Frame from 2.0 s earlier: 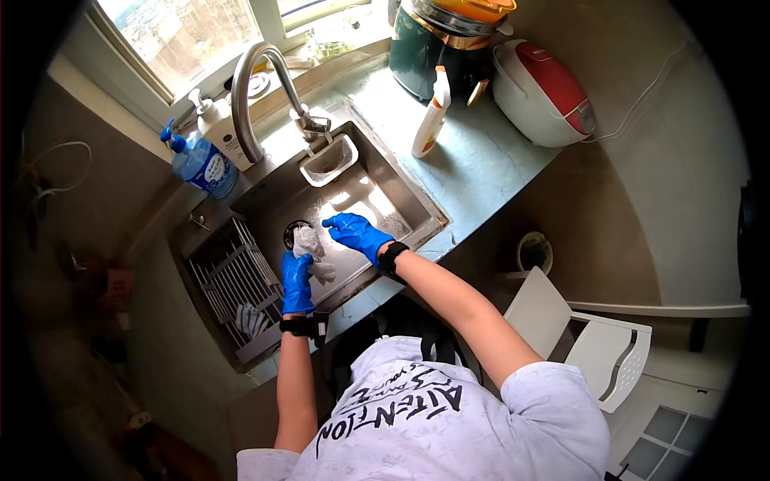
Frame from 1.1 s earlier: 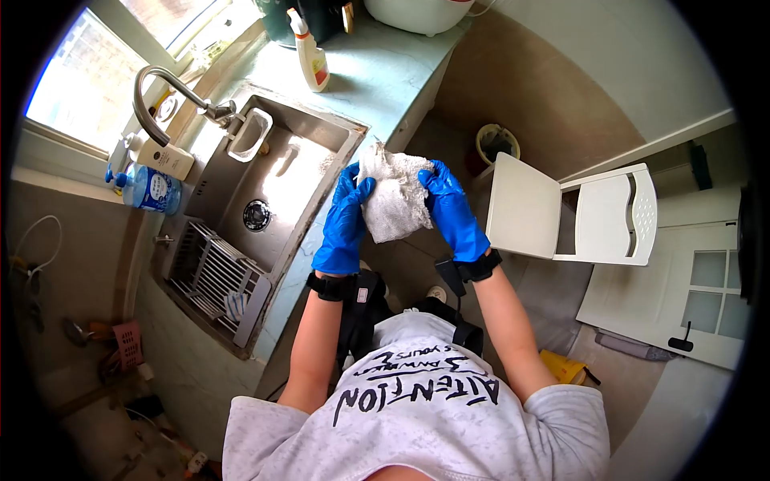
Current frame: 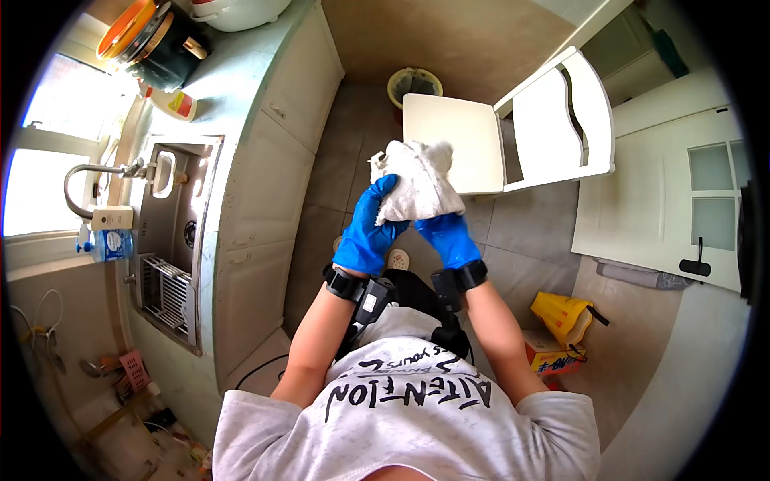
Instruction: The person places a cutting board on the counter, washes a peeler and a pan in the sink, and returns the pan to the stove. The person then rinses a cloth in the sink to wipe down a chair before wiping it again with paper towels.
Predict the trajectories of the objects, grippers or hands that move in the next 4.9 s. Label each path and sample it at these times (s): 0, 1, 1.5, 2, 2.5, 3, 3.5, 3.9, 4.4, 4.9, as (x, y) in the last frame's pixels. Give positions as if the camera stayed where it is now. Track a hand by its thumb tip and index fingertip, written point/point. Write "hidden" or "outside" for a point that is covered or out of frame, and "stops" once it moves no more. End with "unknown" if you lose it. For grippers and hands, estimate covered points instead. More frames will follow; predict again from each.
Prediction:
greyish-white cleaning cloth: (417, 180) (477, 158) (458, 91) (490, 127) (417, 114) (435, 100) (404, 166) (435, 194) (427, 130) (490, 199)
left hand: (393, 180)/(403, 169) (407, 157)/(402, 159) (407, 150)/(406, 152) (407, 150)/(406, 152) (405, 149)/(404, 151) (404, 152)/(402, 154) (374, 183)/(374, 182) (388, 177)/(388, 178) (407, 174)/(404, 176) (407, 173)/(405, 177)
right hand: (416, 203)/(421, 176) (473, 162)/(486, 159) (448, 98)/(459, 89) (474, 129)/(490, 125) (416, 132)/(409, 116) (419, 104)/(432, 90) (399, 174)/(402, 173) (441, 200)/(436, 198) (419, 136)/(422, 125) (489, 195)/(487, 189)

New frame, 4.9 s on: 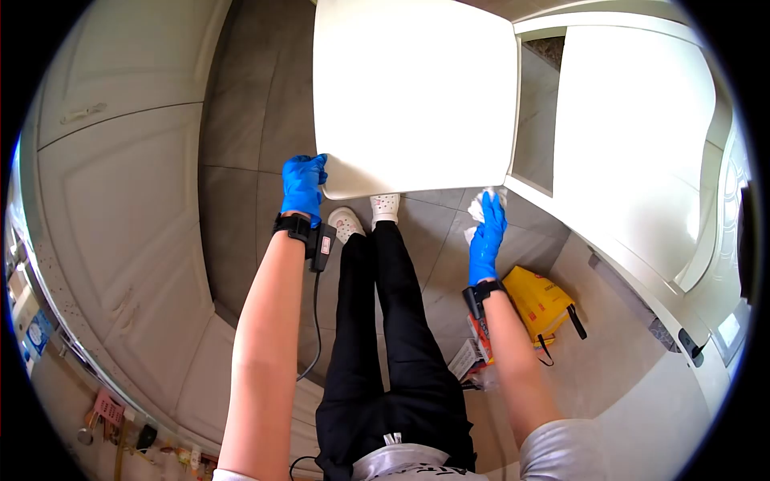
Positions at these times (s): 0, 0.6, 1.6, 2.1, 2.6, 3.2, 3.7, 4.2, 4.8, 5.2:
greyish-white cleaning cloth: (482, 209) (453, 102) (507, 117) (451, 147) (289, 296) (90, 320) hidden hidden hidden hidden
left hand: (325, 151)/(320, 161) (323, 151)/(322, 158) (321, 152)/(320, 159) (322, 213)/(334, 218) (234, 348)/(248, 296) (67, 420)/(53, 392) unknown
right hand: (484, 200)/(482, 187) (435, 111)/(448, 87) (502, 108)/(520, 100) (457, 130)/(457, 115) (273, 385)/(218, 336) unknown

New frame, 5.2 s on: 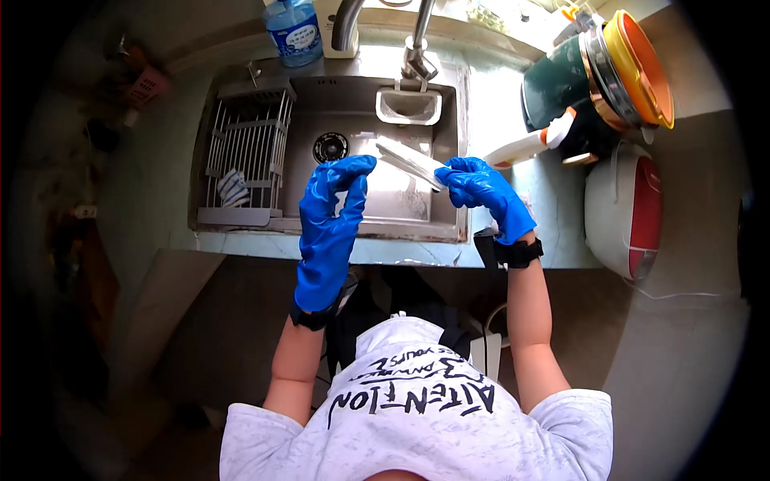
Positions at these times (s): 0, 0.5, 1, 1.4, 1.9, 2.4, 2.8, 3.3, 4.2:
white paper towel sheet: (415, 165) (413, 246) (365, 274) (370, 271) (366, 282) (326, 321) (320, 330) (346, 253) (298, 260)
folded strip of white paper towels: (403, 162) (395, 219) (356, 241) (339, 238) (312, 213) (324, 207) (255, 190) (160, 184) (156, 195)
left hand: (366, 181)/(367, 166) (399, 276)/(391, 257) (330, 284)/(350, 260) (315, 275)/(334, 250) (296, 263)/(309, 243) (293, 264)/(309, 258) (227, 222)/(245, 225) (133, 198)/(130, 197) (292, 299)/(293, 288)
right hand: (441, 168)/(441, 178) (437, 262)/(425, 250) (395, 270)/(381, 251) (399, 285)/(409, 256) (454, 270)/(461, 231) (338, 354)/(346, 333) (348, 352)/(343, 336) (335, 286)/(350, 250) (316, 280)/(322, 255)

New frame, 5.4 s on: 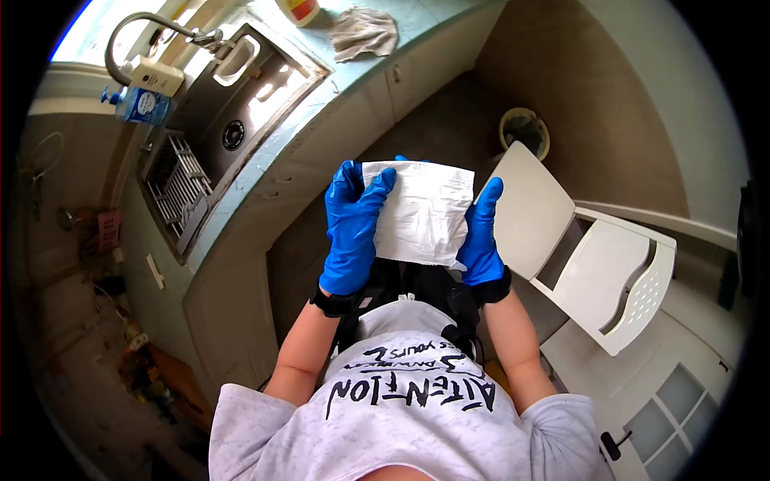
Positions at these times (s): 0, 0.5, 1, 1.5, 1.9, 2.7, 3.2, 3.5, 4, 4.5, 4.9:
white paper towel sheet: (421, 212) (537, 234) (553, 236) (482, 216) (480, 239) (507, 161) (478, 240) (537, 256) (491, 232) (501, 309) (514, 249)
left hand: (390, 173)/(383, 167) (481, 193)/(478, 201) (452, 208)/(454, 215) (442, 226)/(453, 230) (425, 214)/(435, 218) (418, 227)/(421, 226) (427, 216)/(431, 215) (426, 221)/(429, 221) (457, 223)/(457, 222) (457, 226)/(457, 226) (498, 226)/(495, 227)
right hand: (498, 174)/(416, 164) (551, 237)/(546, 229) (552, 221)/(561, 228) (477, 220)/(473, 203) (478, 247)/(468, 233) (497, 162)/(494, 159) (479, 248)/(467, 234) (534, 257)/(536, 244) (474, 234)/(479, 218) (508, 302)/(512, 300) (531, 246)/(517, 238)

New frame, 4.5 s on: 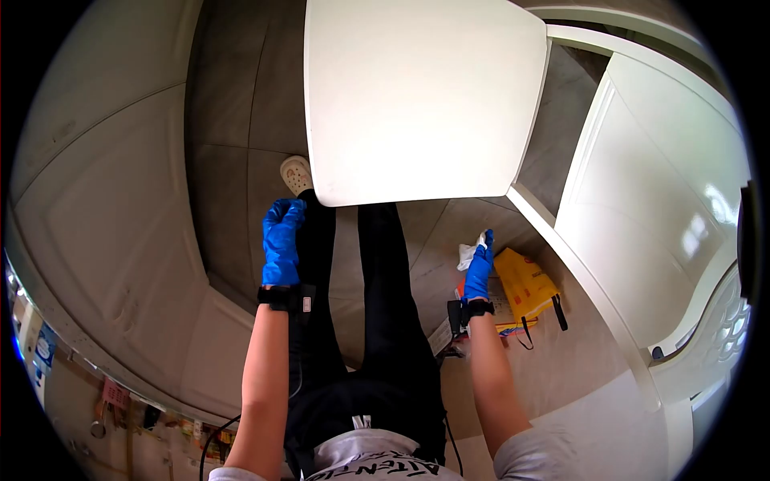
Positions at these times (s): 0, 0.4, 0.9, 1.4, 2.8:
white paper towel sheet: (472, 253) (410, 241) (376, 248) (365, 273) (341, 249)
left hand: (302, 203)/(302, 201) (332, 218)/(340, 207) (325, 236)/(322, 211) (290, 297)/(311, 275) (285, 287)/(307, 261)
right hand: (481, 238)/(488, 226) (456, 211)/(416, 189) (402, 239)/(395, 211) (436, 209)/(388, 205) (359, 227)/(344, 173)

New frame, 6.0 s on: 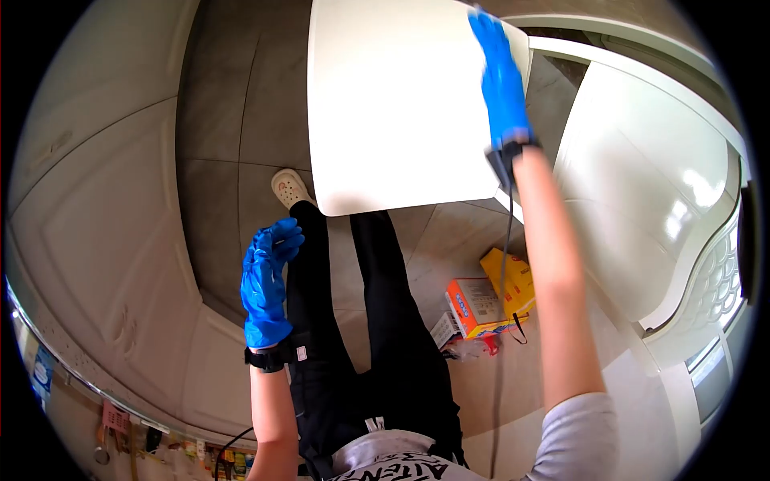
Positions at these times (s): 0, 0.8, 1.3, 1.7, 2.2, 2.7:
white paper towel sheet: (479, 22) (485, 29) (448, 244) (484, 24) (509, 149) (474, 210)
left hand: (261, 236)/(284, 223) (283, 217)/(306, 205) (285, 211)/(312, 200) (286, 215)/(313, 192) (292, 222)/(316, 197) (297, 208)/(325, 196)
right hand: (484, 48)/(478, 16) (483, 49)/(467, 22) (472, 224)/(458, 202) (488, 39)/(479, 10) (506, 172)/(506, 145) (474, 209)/(480, 194)

